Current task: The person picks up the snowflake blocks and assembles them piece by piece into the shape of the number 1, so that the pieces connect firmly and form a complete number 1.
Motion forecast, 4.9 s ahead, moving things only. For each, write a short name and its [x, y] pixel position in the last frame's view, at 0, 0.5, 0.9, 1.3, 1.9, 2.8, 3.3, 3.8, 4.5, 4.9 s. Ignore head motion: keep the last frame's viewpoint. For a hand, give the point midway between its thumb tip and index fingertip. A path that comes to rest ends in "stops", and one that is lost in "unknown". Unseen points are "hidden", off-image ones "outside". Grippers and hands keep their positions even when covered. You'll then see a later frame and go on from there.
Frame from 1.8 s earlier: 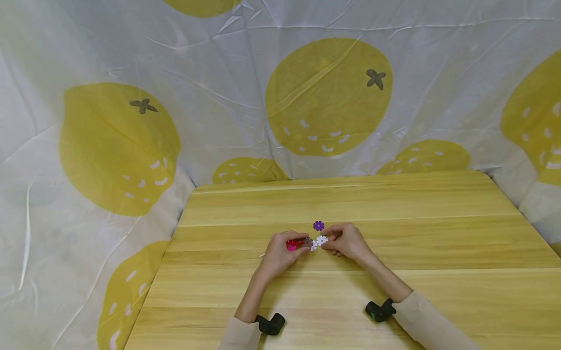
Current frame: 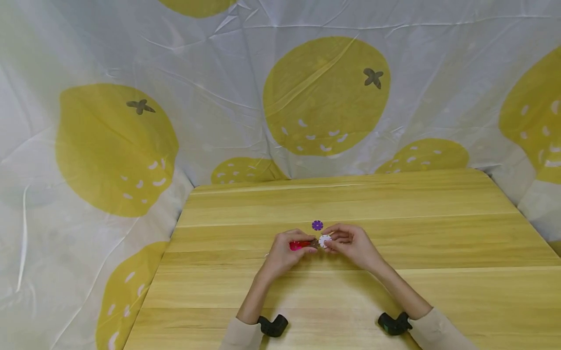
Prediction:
multicolored snowflake block chain: [295, 245] [295, 244] [294, 244] [291, 243] [290, 243] [294, 242] [283, 242] [282, 243] [284, 243] [287, 246]
white snowflake block: [324, 241] [323, 242] [320, 241] [319, 241] [318, 242] [314, 237] [303, 235] [299, 236] [302, 238] [306, 241]
white snowflake block: [312, 244] [312, 244] [312, 244] [312, 244] [312, 244] [312, 244] [312, 244] [310, 245] [322, 244] [327, 238]
left hand: [312, 246] [311, 246] [310, 246] [308, 245] [307, 245] [310, 239] [298, 236] [297, 239] [299, 240] [304, 242]
right hand: [319, 240] [318, 242] [315, 242] [317, 240] [316, 242] [312, 235] [313, 238] [305, 245] [317, 243] [321, 238]

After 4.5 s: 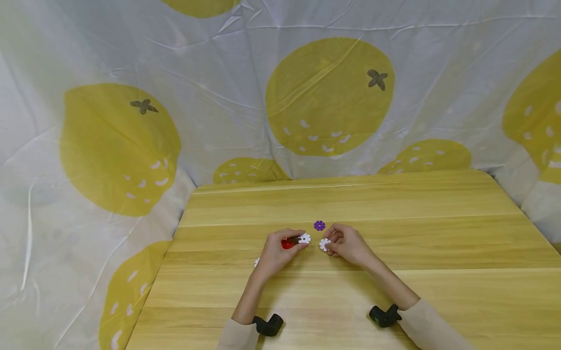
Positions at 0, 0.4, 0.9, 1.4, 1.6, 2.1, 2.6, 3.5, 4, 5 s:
white snowflake block: [304, 238] [308, 241] [315, 243] [316, 242] [316, 241] [315, 242] [317, 245] [318, 243] [318, 244] [313, 240]
left hand: [301, 240] [306, 243] [313, 244] [313, 243] [313, 243] [312, 244] [313, 246] [314, 244] [313, 246] [315, 238]

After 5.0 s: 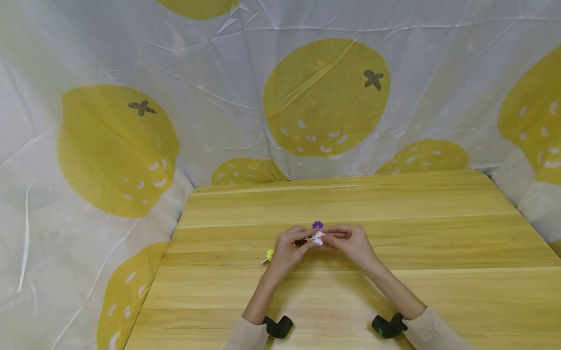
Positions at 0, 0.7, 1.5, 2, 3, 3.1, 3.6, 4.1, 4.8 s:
white snowflake block: [311, 239] [299, 239] [298, 240] [299, 239] [306, 237] [306, 237] [308, 236] [308, 235] [315, 236]
white snowflake block: [318, 238] [308, 237] [306, 239] [307, 238] [313, 236] [313, 236] [315, 236] [316, 234] [322, 233]
purple snowflake block: [317, 226] [317, 226] [316, 228] [321, 235] [324, 234] [324, 234] [324, 234] [324, 233] [330, 229]
right hand: [317, 234] [319, 228] [312, 230] [316, 234] [320, 234] [320, 234] [320, 236] [321, 233] [329, 227]

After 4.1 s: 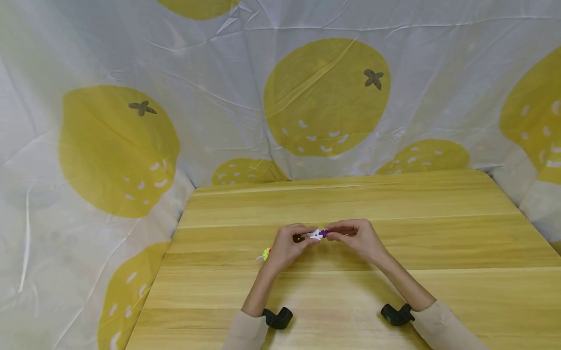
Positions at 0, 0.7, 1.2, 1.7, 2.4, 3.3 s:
multicolored snowflake block chain: [295, 240] [307, 242] [309, 249] [327, 246] [329, 237] [330, 240]
white snowflake block: [309, 235] [315, 236] [320, 226] [327, 219] [327, 211] [326, 218]
white snowflake block: [316, 234] [322, 233] [324, 218] [329, 210] [328, 203] [327, 210]
purple snowflake block: [324, 232] [330, 229] [327, 208] [330, 200] [328, 195] [326, 204]
left hand: [313, 237] [310, 232] [314, 220] [322, 227] [321, 219] [320, 224]
right hand: [322, 233] [329, 227] [317, 236] [326, 227] [326, 217] [324, 223]

